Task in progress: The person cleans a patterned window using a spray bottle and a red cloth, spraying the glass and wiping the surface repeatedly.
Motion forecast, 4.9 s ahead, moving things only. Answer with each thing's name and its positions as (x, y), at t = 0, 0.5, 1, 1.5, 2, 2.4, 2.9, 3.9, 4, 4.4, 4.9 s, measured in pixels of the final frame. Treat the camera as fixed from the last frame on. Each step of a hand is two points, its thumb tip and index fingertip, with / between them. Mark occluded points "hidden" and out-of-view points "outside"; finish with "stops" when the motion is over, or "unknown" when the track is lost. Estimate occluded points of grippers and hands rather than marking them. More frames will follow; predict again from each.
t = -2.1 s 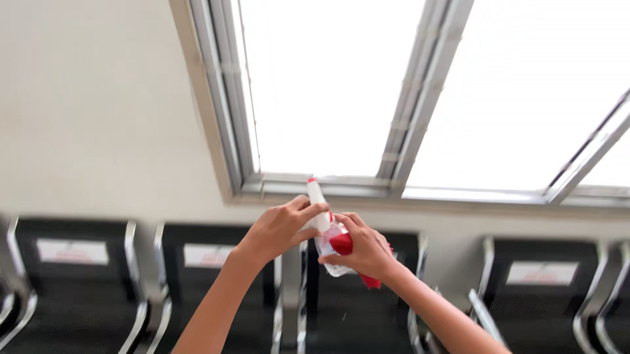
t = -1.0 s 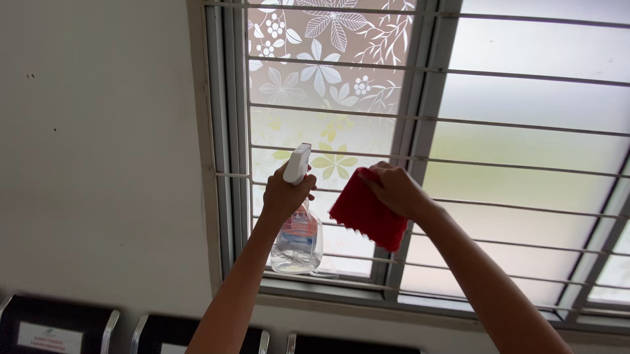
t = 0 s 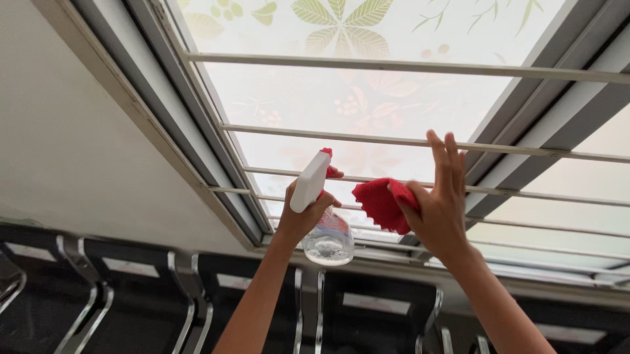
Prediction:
clear spray bottle with white trigger head: (322, 214) (318, 233) (305, 221) (320, 214) (301, 223) (302, 227) (307, 226) (304, 225) (305, 223) (307, 219) (318, 216)
red cloth: (385, 205) (374, 231) (391, 239) (394, 247) (419, 166) (350, 177) (346, 127) (367, 127) (367, 166) (404, 140) (418, 84)
left hand: (331, 199)/(334, 169) (336, 225)/(319, 192) (314, 215)/(315, 182) (327, 210)/(326, 181) (308, 219)/(301, 182) (309, 221)/(303, 183) (315, 221)/(308, 186) (312, 220)/(305, 185) (312, 218)/(306, 183) (314, 212)/(311, 179) (323, 210)/(319, 177)
right hand: (389, 195)/(406, 197) (406, 205)/(388, 206) (405, 213)/(387, 214) (405, 223)/(390, 226) (374, 184)/(399, 150) (337, 186)/(310, 181) (310, 154)/(293, 132) (340, 147)/(321, 128) (353, 172)/(328, 172) (374, 158)/(356, 144) (386, 116)/(380, 84)

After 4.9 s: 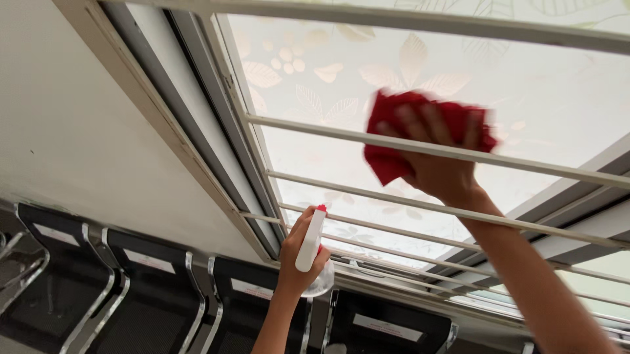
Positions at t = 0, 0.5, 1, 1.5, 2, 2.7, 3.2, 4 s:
clear spray bottle with white trigger head: (314, 254) (299, 225) (280, 174) (271, 171) (276, 173) (260, 184) (269, 190) (270, 194)
red cloth: (426, 133) (387, 216) (470, 85) (347, 17) (282, 26) (275, 27) outside (323, 103)
left hand: (320, 248)/(319, 214) (307, 221)/(311, 182) (291, 160)/(277, 92) (283, 149)/(268, 98) (289, 149)/(279, 104) (267, 164)/(243, 118) (277, 171)/(260, 114) (280, 176)/(254, 118)
right hand: (392, 159)/(386, 130) (397, 231)/(376, 209) (474, 119)/(422, 76) (334, 52)/(292, 29) (271, 24)/(245, 17) (282, 56)/(251, 39) (285, 2)/outside (334, 85)/(298, 71)

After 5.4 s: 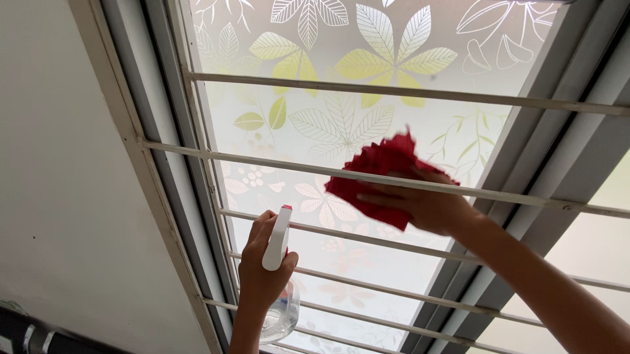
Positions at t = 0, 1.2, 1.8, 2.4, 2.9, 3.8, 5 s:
clear spray bottle with white trigger head: (277, 277) (283, 325) (277, 328) (267, 330) (269, 318) (274, 327) outside
red cloth: (388, 180) (436, 258) (284, 233) (291, 266) (333, 276) (378, 236) (358, 296)
left hand: (288, 255)/(283, 216) (289, 310)/(285, 267) (286, 321)/(276, 272) (275, 321)/(270, 270) (274, 311)/(272, 264) (280, 320)/(283, 273) outside/(239, 353)
right hand: (398, 184)/(375, 156) (408, 261)/(410, 266) (293, 250)/(280, 239) (312, 280)/(277, 279) (345, 286)/(322, 275) (386, 268)/(367, 243) (316, 308)/(328, 286)

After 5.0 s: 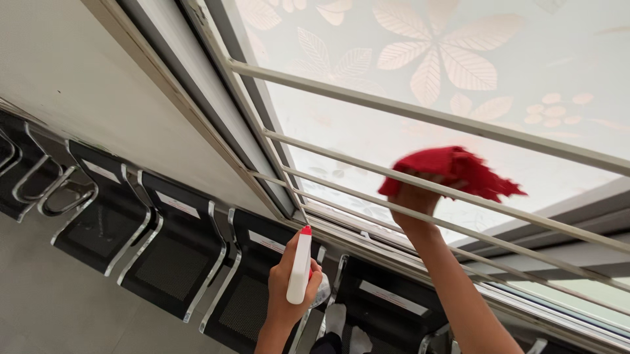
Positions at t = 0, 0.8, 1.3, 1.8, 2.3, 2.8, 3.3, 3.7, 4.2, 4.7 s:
clear spray bottle with white trigger head: (305, 273) (335, 257) (354, 258) (329, 268) (332, 266) (332, 265) (329, 257) (325, 257) (325, 259) (334, 266)
red cloth: (448, 174) (509, 204) (453, 202) (363, 216) (354, 203) (427, 212) (351, 187) (466, 225) (345, 189) (471, 222)
left hand: (316, 269)/(305, 227) (346, 247)/(347, 222) (366, 255)/(362, 220) (334, 273)/(332, 230) (338, 269)/(336, 230) (341, 265)/(340, 223) (341, 256)/(334, 223) (335, 255)/(333, 224) (337, 256)/(335, 226) (341, 258)/(337, 218)
right hand: (389, 180)/(409, 159) (462, 212)/(488, 189) (421, 211)/(421, 187) (366, 220)/(349, 211) (360, 211)/(347, 201) (437, 227)/(410, 209) (366, 202)/(339, 189) (465, 242)/(439, 219) (357, 205)/(332, 191) (469, 248)/(450, 214)

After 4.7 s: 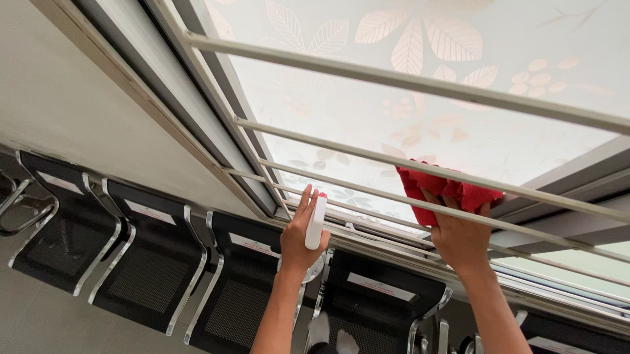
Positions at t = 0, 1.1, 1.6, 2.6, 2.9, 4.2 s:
clear spray bottle with white trigger head: (313, 236) (267, 277) (278, 273) (263, 181) (260, 182) (258, 180)
red cloth: (445, 193) (332, 267) (344, 282) (420, 133) (296, 101) (449, 153)
left hand: (320, 229)/(317, 190) (273, 272)/(275, 241) (284, 272)/(289, 246) (270, 177)/(266, 144) (268, 176)/(262, 141) (266, 170)/(253, 135)
right hand: (443, 218)/(425, 185) (344, 247)/(340, 248) (366, 277)/(353, 264) (373, 116)/(419, 119) (287, 121)/(270, 101) (391, 112)/(429, 109)

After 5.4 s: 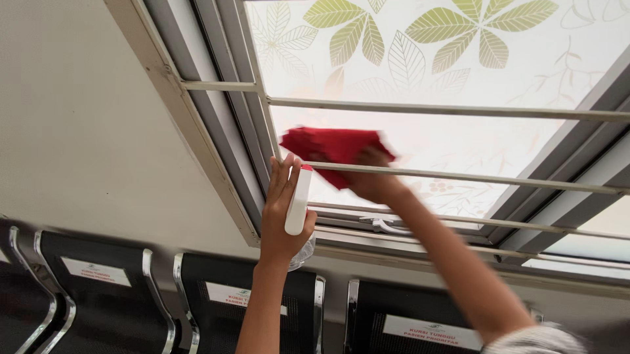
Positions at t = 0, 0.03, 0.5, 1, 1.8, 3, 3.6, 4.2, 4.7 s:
red cloth: (336, 151) (354, 151) (418, 184) (328, 173) (308, 112) (435, 95) (297, 104) (406, 226) (514, 108)
right hand: (348, 177)/(333, 163) (369, 174)/(359, 165) (445, 196)/(414, 199) (330, 191)/(311, 191) (297, 148)/(283, 120) (384, 120)/(378, 82) (291, 132)/(271, 107) (453, 203)/(435, 197) (446, 103)/(510, 91)

